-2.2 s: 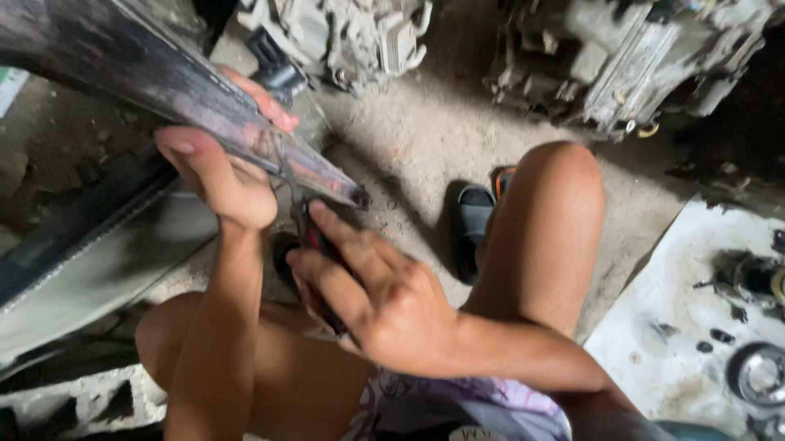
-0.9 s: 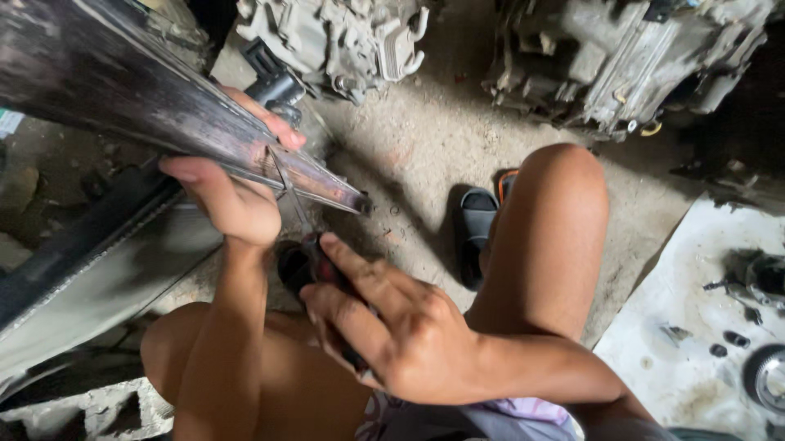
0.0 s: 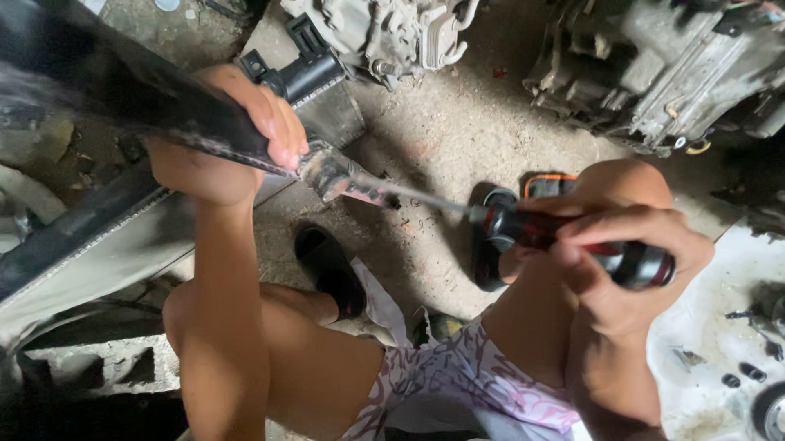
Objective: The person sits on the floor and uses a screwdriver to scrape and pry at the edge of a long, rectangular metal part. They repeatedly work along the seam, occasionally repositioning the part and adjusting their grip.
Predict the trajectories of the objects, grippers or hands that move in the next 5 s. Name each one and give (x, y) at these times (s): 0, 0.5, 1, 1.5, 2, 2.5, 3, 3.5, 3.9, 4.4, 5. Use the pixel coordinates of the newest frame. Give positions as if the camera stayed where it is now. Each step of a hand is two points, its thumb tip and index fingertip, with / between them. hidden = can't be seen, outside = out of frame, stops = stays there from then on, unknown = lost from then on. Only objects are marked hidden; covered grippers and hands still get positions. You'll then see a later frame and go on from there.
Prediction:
long black radiator tank: (184, 108) (201, 100) (227, 94) (265, 67) (266, 25) (291, 36) (288, 30) (288, 26) (285, 34) (291, 35) (292, 31)
screwdriver with red and black handle: (493, 219) (411, 256) (397, 265) (389, 232) (370, 174) (382, 166) (386, 175) (384, 175) (385, 185) (393, 199) (396, 193)
left hand: (174, 112)/(257, 128) (169, 86)/(259, 114) (173, 65)/(267, 104) (168, 15)/(287, 76) outside/(288, 33) outside/(309, 31) outside/(309, 35) outside/(310, 39) outside/(313, 47) outside/(314, 49) outside/(317, 51)
right hand: (567, 248)/(571, 237) (431, 301)/(443, 290) (407, 326)/(434, 305) (394, 310)/(455, 289) (381, 213)/(422, 195) (405, 201)/(439, 193) (409, 210)/(451, 209) (410, 219)/(451, 214) (404, 221)/(437, 221) (406, 232)/(445, 227) (412, 229)/(458, 224)

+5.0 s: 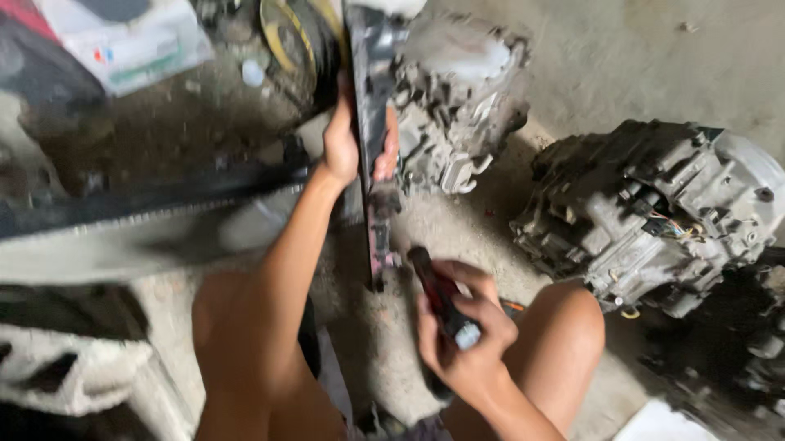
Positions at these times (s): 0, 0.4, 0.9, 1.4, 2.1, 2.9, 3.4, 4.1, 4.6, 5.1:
long black radiator tank: (373, 129) (366, 127) (360, 128) (360, 130) (366, 128) (377, 135) (386, 139) (347, 148) (337, 145) (349, 140)
screwdriver with red and black handle: (420, 258) (416, 254) (420, 268) (436, 269) (429, 268) (434, 269) (491, 253) (432, 265) (416, 248) (418, 272)
left hand: (331, 79)/(383, 147) (328, 75)/(380, 142) (324, 75)/(378, 140) (316, 74)/(369, 139) (322, 75)/(377, 139) (336, 82)/(389, 146) (345, 101)/(404, 143) (293, 123)/(371, 171) (277, 118)/(359, 167) (296, 122)/(370, 170)
right hand: (420, 293)/(465, 294) (420, 295)/(461, 292) (421, 310)/(468, 309) (442, 313)/(493, 324) (428, 316)/(478, 322) (434, 303)/(488, 303) (540, 271)/(567, 286) (467, 285)/(489, 282) (454, 262)/(457, 262) (408, 292)/(411, 256)

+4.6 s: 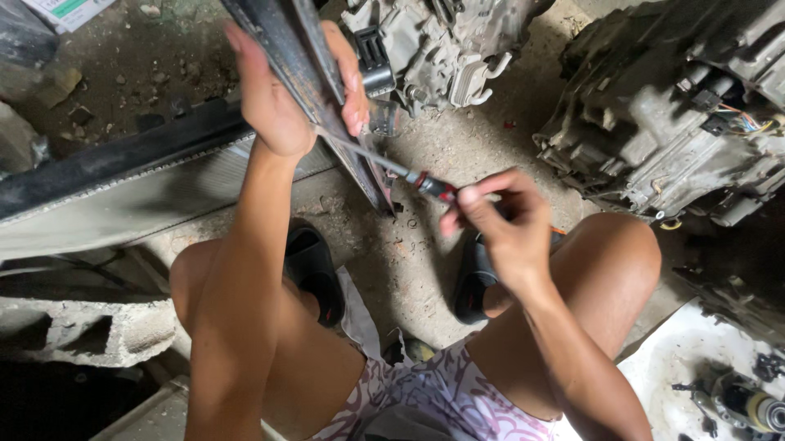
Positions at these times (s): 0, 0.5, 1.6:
long black radiator tank: (307, 67) (320, 59) (355, 51)
screwdriver with red and black handle: (423, 183) (426, 211) (397, 120)
left hand: (218, 41)/(342, 93) (244, 43)/(356, 95) (290, 30)/(388, 84)
right hand: (467, 194)/(471, 194) (417, 234)/(417, 194) (424, 188)/(407, 111)

